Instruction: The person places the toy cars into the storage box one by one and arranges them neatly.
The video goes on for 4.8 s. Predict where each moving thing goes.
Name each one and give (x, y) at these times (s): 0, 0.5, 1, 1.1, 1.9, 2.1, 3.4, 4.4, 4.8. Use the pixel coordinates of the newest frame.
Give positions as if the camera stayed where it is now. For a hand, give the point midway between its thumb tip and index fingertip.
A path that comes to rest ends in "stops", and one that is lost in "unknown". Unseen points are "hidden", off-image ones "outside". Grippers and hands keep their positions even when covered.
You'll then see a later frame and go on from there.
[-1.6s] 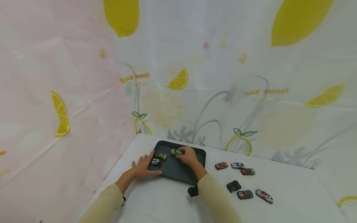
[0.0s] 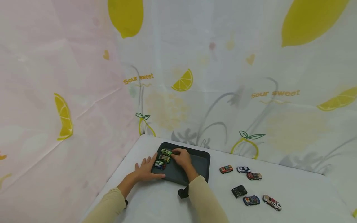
dark camouflage toy car: (239, 191) (239, 191) (239, 191) (239, 191) (239, 191) (239, 191) (239, 191) (234, 188) (232, 188)
right hand: (168, 153) (167, 152) (170, 151) (172, 150) (231, 154) (244, 162) (233, 187) (229, 189) (226, 188)

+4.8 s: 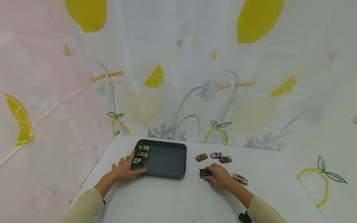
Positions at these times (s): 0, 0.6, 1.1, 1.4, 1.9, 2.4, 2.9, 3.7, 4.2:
dark camouflage toy car: (206, 173) (205, 169) (204, 167) (202, 165) (195, 159) (188, 158) (180, 159) (166, 160) (158, 162)
right hand: (202, 175) (200, 171) (200, 169) (198, 166) (191, 162) (183, 161) (174, 160) (160, 162) (153, 164)

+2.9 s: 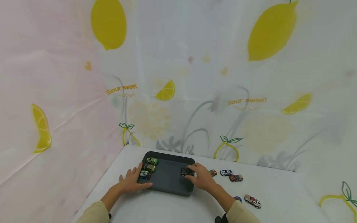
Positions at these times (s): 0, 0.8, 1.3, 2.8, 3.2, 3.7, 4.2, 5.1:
dark camouflage toy car: (187, 172) (173, 173) (165, 174) (162, 176) stops
right hand: (182, 173) (167, 174) (160, 176) (160, 178) (160, 179) (160, 178) (160, 169) (227, 166)

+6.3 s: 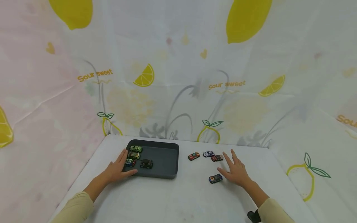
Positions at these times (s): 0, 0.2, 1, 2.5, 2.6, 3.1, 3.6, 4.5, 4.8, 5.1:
blue toy car with orange markings: (215, 178) (215, 178) (211, 178) (204, 175) (203, 175) (200, 169) (190, 159) (172, 155) (165, 154) (161, 154)
right hand: (218, 161) (214, 165) (209, 178) (201, 178) (201, 177) (198, 171) (188, 162) (169, 157) (162, 156) (158, 156)

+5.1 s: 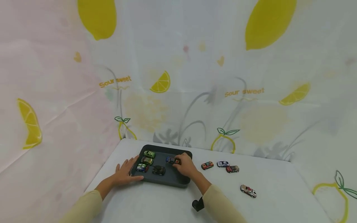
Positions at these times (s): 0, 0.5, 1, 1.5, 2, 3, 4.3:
blue toy car with orange markings: (173, 160) (168, 161) (166, 162) stops
right hand: (171, 162) (165, 162) (164, 162) (162, 163) (162, 163) (162, 163) (198, 153)

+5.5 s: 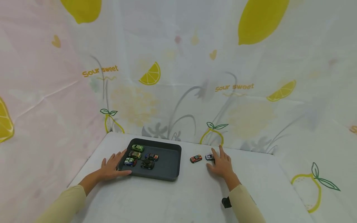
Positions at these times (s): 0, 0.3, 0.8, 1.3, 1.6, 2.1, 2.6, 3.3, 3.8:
white and blue toy car: (211, 157) (211, 157) (211, 156) (210, 155) (208, 156) (206, 147) (195, 144) (181, 143) (168, 146)
right hand: (207, 157) (209, 157) (207, 157) (207, 158) (207, 158) (205, 148) (194, 144) (177, 144) (164, 146)

